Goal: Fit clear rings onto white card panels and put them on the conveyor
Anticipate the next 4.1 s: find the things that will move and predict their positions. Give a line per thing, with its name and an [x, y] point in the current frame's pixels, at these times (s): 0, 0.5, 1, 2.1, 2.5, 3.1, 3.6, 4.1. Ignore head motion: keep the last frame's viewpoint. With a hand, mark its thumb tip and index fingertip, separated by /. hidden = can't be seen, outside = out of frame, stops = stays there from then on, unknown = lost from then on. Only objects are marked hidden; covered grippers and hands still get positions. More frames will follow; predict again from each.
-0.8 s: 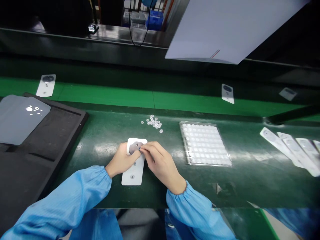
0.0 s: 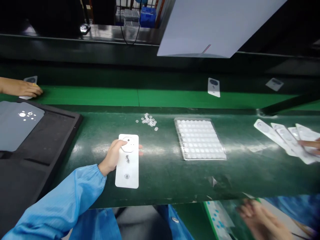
white card panel: [127, 161] [131, 160] [127, 162] [125, 162] [126, 161] [125, 168] [125, 162] [128, 156]
small clear ring: [156, 129] [156, 129] [154, 129] [140, 146] [140, 146] [140, 149] [140, 148] [135, 145]
left hand: [128, 143]/[136, 143] [130, 142]/[137, 143] [131, 143]/[136, 137] [139, 148]/[141, 149] [138, 148]/[141, 149] [139, 148]/[140, 151] [141, 152]/[140, 142] [138, 150]/[120, 122]
right hand: [244, 192]/[238, 201] [224, 175]/[221, 172] [153, 129]/[153, 131] [139, 146]/[138, 147] [142, 147]/[138, 149] [141, 150]/[137, 152] [140, 149]/[140, 153] [136, 146]/[136, 148]

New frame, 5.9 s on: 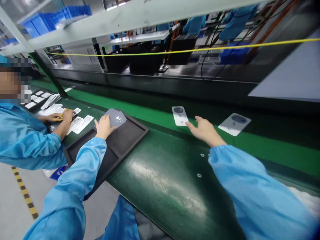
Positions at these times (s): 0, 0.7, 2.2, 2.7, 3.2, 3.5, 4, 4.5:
white card panel: [180, 116] [164, 108] stops
white card panel: hidden [186, 164] [191, 186] [188, 186] [190, 187] [190, 186] [189, 182] [189, 179]
small clear ring: hidden hidden hidden hidden hidden hidden [237, 166] [207, 174]
left hand: [115, 126]/[111, 115] [183, 181]/[185, 157] [199, 178]/[198, 173] [196, 174]/[197, 167] [199, 175]/[195, 173] [198, 173]/[197, 167] [191, 168]/[194, 159] [206, 181]/[208, 176]
right hand: [184, 119]/[188, 116] [191, 161]/[185, 164] [204, 181]/[196, 171] [242, 191]/[235, 196] unknown

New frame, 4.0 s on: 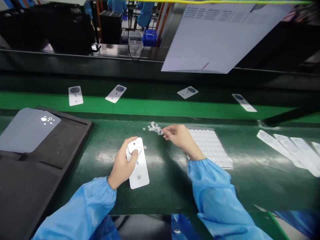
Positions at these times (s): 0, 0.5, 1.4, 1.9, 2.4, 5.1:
white card panel: [137, 163] [135, 163] [137, 164] [138, 163] [138, 162] [102, 98]
small clear ring: [162, 131] [146, 151] [147, 154] [143, 151] [141, 149] hidden
left hand: [136, 150]/[136, 140] [147, 157]/[147, 151] [145, 157]/[148, 151] [144, 156]/[132, 134] [142, 157]/[124, 132] [141, 146]/[139, 137]
right hand: [158, 129]/[161, 133] [145, 150]/[147, 158] [147, 154]/[147, 160] [144, 153]/[143, 157] [142, 152]/[144, 156] unknown

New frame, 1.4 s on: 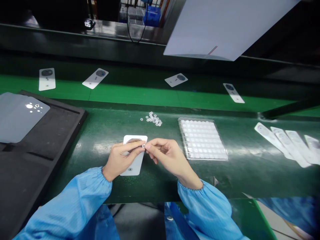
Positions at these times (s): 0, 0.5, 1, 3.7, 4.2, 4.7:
white card panel: [133, 155] [134, 154] [134, 154] [95, 84] stops
small clear ring: [144, 145] [139, 142] [137, 141] hidden hidden hidden
left hand: [142, 149]/[145, 142] [141, 148]/[129, 124] [139, 149]/[120, 122] [138, 137]/[136, 128] [139, 136]/[136, 125] [138, 135]/[134, 123]

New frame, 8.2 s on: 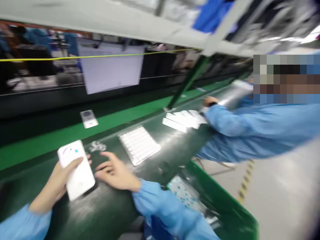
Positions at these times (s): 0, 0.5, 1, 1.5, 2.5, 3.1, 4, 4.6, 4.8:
white card panel: [77, 169] [69, 190] [66, 196] [66, 198] [68, 194] [64, 194] [76, 197] [79, 203] [80, 201]
left hand: [89, 159]/[86, 151] [78, 171]/[80, 172] [81, 175]/[82, 176] [84, 180]/[86, 179] [78, 174]/[85, 172] [72, 174]/[80, 167] [95, 185]/[99, 183] [98, 185]/[101, 185] [100, 187]/[101, 180]
right hand: [86, 182]/[94, 158] [85, 191]/[87, 175] [89, 181]/[84, 178] [85, 176]/[83, 177] [184, 183]/[191, 194] [99, 205]/[98, 198] [101, 181]/[104, 184] [100, 187]/[98, 189] [98, 185]/[100, 188]

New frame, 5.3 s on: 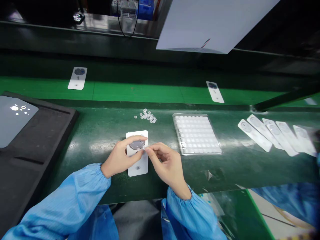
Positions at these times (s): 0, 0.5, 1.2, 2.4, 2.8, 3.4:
white card panel: [138, 154] [136, 154] [131, 154] [103, 73] stops
white card panel: [78, 78] [78, 78] [78, 78] outside outside [145, 163]
left hand: [144, 151]/[146, 139] [144, 152]/[123, 120] [140, 142]/[133, 129] [38, 82]/[31, 72] [59, 75]/[59, 67] [144, 140]/[138, 134]
right hand: [147, 149]/[145, 153] [145, 146]/[143, 150] [148, 143]/[136, 142] [143, 148]/[140, 145] [143, 146]/[139, 144] [141, 154]/[139, 158]

